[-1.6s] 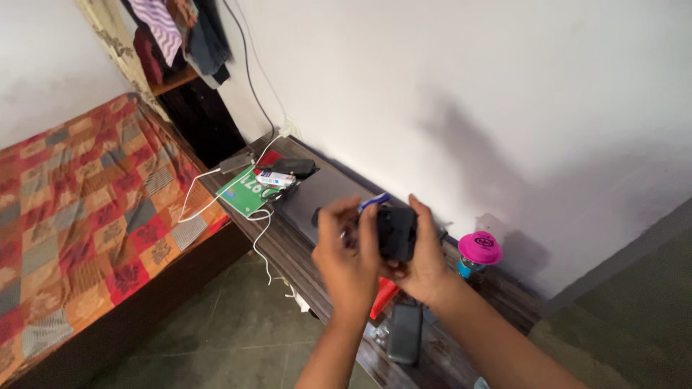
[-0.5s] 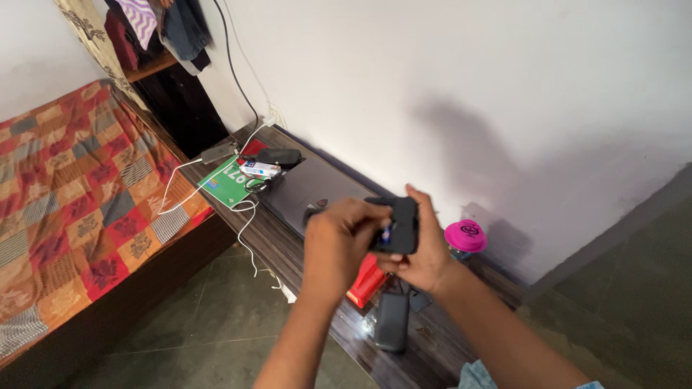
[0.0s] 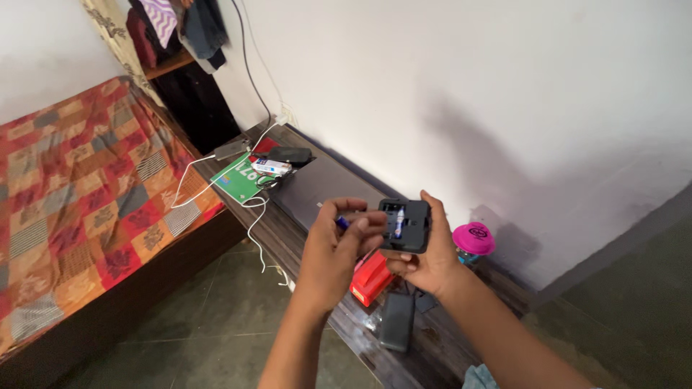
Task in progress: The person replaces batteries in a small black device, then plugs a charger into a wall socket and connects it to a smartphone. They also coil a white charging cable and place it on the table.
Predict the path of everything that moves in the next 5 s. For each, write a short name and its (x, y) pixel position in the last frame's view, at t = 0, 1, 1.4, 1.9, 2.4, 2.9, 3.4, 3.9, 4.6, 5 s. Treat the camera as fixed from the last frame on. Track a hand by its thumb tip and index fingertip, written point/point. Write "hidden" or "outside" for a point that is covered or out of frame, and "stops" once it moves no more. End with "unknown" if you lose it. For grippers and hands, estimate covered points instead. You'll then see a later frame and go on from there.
black clip-on LED light: (404, 226) (413, 221) (412, 222) (409, 220) (413, 223) (423, 219) (441, 211) (428, 201) (444, 204) (443, 207)
blue battery: (399, 224) (408, 218) (407, 221) (403, 219) (402, 227) (419, 209) (437, 208) (425, 198) (441, 201) (436, 205)
blue battery: (342, 224) (378, 222) (377, 218) (388, 218) (399, 212) (412, 204) (430, 205) (418, 195) (434, 199) (429, 203)
blue battery: hidden hidden hidden hidden hidden hidden hidden hidden (350, 198) (377, 199)
left hand: (362, 217)/(363, 203) (377, 225)/(384, 215) (387, 222)/(373, 211) (382, 213)/(375, 205) (401, 210)/(392, 204) (422, 225)/(413, 204) (407, 231)/(403, 218) (404, 227)/(394, 216) (355, 202)/(345, 183) (416, 201)/(419, 177)
right hand: (426, 190)/(385, 215) (436, 183)/(388, 210) (436, 181)/(397, 216) (432, 177)/(397, 215) (427, 180)/(404, 221) (451, 176)/(397, 199) (479, 178)/(407, 185) (472, 177)/(397, 181) (483, 174)/(414, 179) (478, 172)/(418, 178)

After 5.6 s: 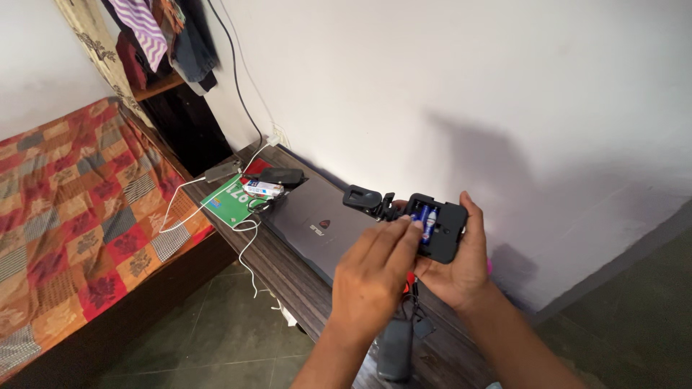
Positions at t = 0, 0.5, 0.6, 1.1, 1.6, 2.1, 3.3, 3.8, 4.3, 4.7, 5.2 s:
black clip-on LED light: (435, 228) (435, 228) (435, 230) (424, 243) (419, 230) (410, 232) (365, 236) (418, 232) (413, 240) stops
blue battery: (429, 225) (429, 226) (429, 228) (419, 241) (410, 222) hidden hidden (411, 227) (408, 239) stops
blue battery: (423, 220) (423, 223) (422, 225) (412, 240) (403, 219) hidden hidden (406, 223) (400, 238) (400, 230) (400, 241)
blue battery: (415, 219) (415, 217) (414, 220) (404, 238) (398, 216) hidden hidden (401, 218) (392, 230) (391, 228) (392, 235)
left hand: (410, 255)/(416, 218) (409, 260)/(414, 221) (404, 257)/(415, 226) (408, 257)/(362, 238) (419, 256)/(403, 227) (416, 271)/(402, 224) (359, 224)/(364, 223) (398, 254)/(400, 222) (379, 260)/(379, 247) (385, 261)/(402, 237) (378, 262)/(380, 251)
right hand: (469, 194)/(403, 205) (468, 196)/(403, 207) (467, 194)/(401, 206) (449, 205)/(387, 227) (450, 201)/(397, 214) (447, 196)/(398, 221) (401, 222)/(362, 244) (450, 211)/(395, 208) (445, 198)/(385, 236) (439, 200)/(374, 228) (441, 198)/(390, 235)

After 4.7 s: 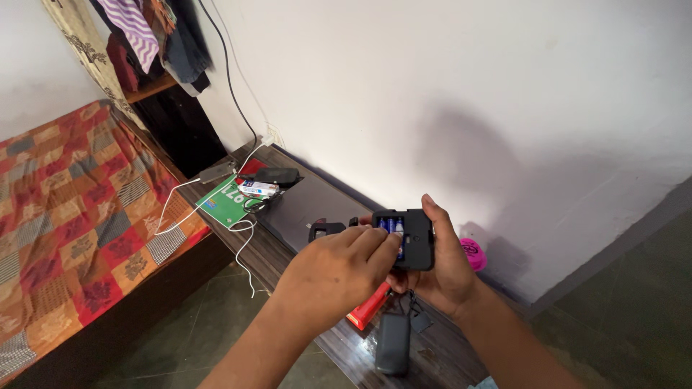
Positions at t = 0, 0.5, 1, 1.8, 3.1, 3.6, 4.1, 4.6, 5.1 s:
black clip-on LED light: (405, 239) (406, 240) (407, 235) (401, 251) (430, 240) (445, 233) (423, 204) (409, 195) (408, 198)
blue battery: (400, 236) (400, 239) (403, 234) (395, 249) hidden hidden (419, 203) (400, 195) (396, 195)
blue battery: (391, 228) (392, 239) (394, 233) (388, 252) hidden hidden (305, 233) hidden hidden
blue battery: (383, 226) (384, 234) (386, 230) (368, 236) hidden hidden (314, 245) hidden hidden
left hand: (377, 260)/(393, 236) (370, 261)/(372, 250) (369, 270)/(374, 259) (386, 236)/(370, 233) (418, 224)/(413, 223) (441, 215)/(426, 216) (294, 215)/(301, 212) (405, 189)/(402, 177) (397, 187)/(392, 183)
right hand: (430, 198)/(366, 226) (432, 196)/(382, 234) (431, 193)/(367, 226) (422, 205)/(383, 253) (434, 197)/(406, 236) (447, 194)/(418, 232) (437, 162)/(386, 195) (411, 156)/(385, 201) (407, 160)/(386, 201)

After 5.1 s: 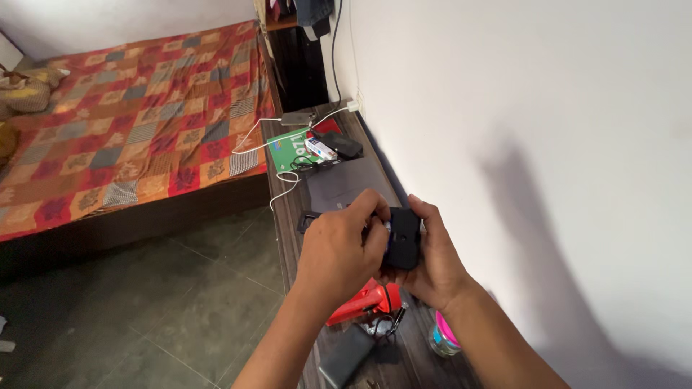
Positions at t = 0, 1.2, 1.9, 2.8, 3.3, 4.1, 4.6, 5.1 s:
blue battery: (387, 229) hidden (382, 224) (383, 226) (379, 241) (358, 220) (386, 233) (390, 222)
left hand: (380, 223)/(379, 216) (371, 257)/(361, 251) (384, 242)/(356, 239) (381, 240)/(375, 239) (383, 256)/(366, 244) (362, 230)/(361, 213) (384, 242)/(373, 229) (392, 246)/(385, 228)
right hand: (416, 198)/(375, 229) (408, 201)/(371, 236) (413, 192)/(364, 221) (410, 201)/(363, 211) (412, 201)/(359, 213) (412, 199)/(365, 233) (416, 196)/(355, 218) (419, 185)/(349, 207)

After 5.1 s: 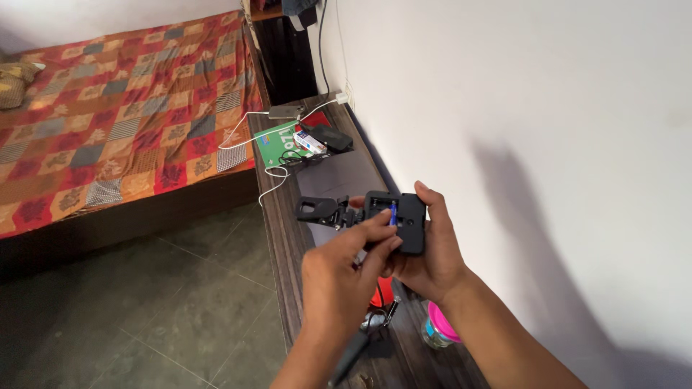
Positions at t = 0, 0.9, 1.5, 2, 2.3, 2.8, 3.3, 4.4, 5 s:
black clip-on LED light: (396, 223) (378, 237) (381, 226) (384, 219) (391, 218) (395, 220) (389, 241) (313, 249) (304, 257)
blue battery: (394, 216) (377, 236) (378, 225) (383, 215) (389, 212) (394, 215) (386, 240) hidden (305, 257)
blue battery: hidden hidden hidden (328, 237) (336, 229) (349, 214) (367, 229) hidden (274, 260)
blue battery: hidden hidden hidden (318, 248) (328, 249) (346, 250) (330, 240) hidden (244, 248)
left hand: (395, 241)/(388, 223) (358, 211)/(335, 205) (371, 238)/(360, 215) (315, 215)/(324, 200) (324, 202)/(344, 207) (331, 216)/(340, 211) (369, 226)/(360, 216) (290, 259)/(288, 244) (272, 245)/(264, 235)
right hand: (423, 180)/(352, 201) (407, 195)/(355, 229) (384, 240)/(374, 228) (384, 227)/(376, 212) (391, 222)/(380, 211) (397, 223)/(386, 214) (418, 221)/(376, 231) (335, 239)/(320, 239) (323, 247)/(309, 243)

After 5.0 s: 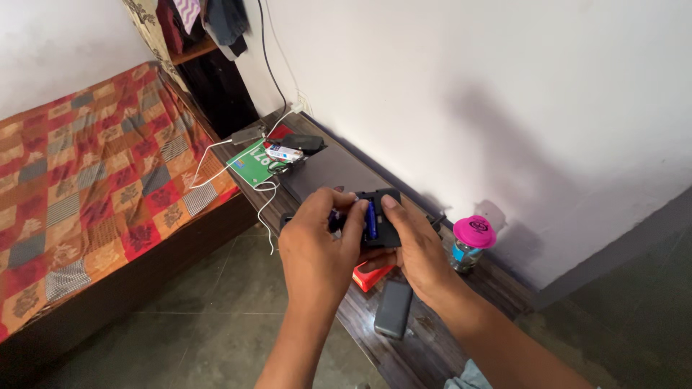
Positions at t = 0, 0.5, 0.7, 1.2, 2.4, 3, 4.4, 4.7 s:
black clip-on LED light: (372, 219) (371, 228) (372, 216) (386, 212) (402, 203) (394, 218) (485, 237) (494, 241)
blue battery: (373, 219) (373, 231) (371, 208) (385, 206) (402, 201) (395, 217) (480, 238) (488, 242)
blue battery: (365, 217) (364, 209) (363, 206) (380, 205) (395, 200) (386, 217) (474, 237) (483, 242)
blue battery: (333, 218) (341, 215) (343, 214) (350, 212) (385, 196) (379, 218) (469, 235) (478, 241)
left hand: (361, 204)/(346, 201) (365, 214)/(355, 215) (368, 216)/(358, 202) (344, 209)/(357, 188) (385, 227)/(383, 210) (386, 241)/(372, 160) (417, 251)/(414, 249) (415, 289)/(417, 289)
right hand: (391, 200)/(368, 209) (390, 209)/(368, 219) (393, 198)/(378, 210) (378, 211)/(377, 208) (430, 182)/(396, 197) (413, 194)/(393, 218) (495, 226)/(483, 229) (505, 233)/(490, 231)

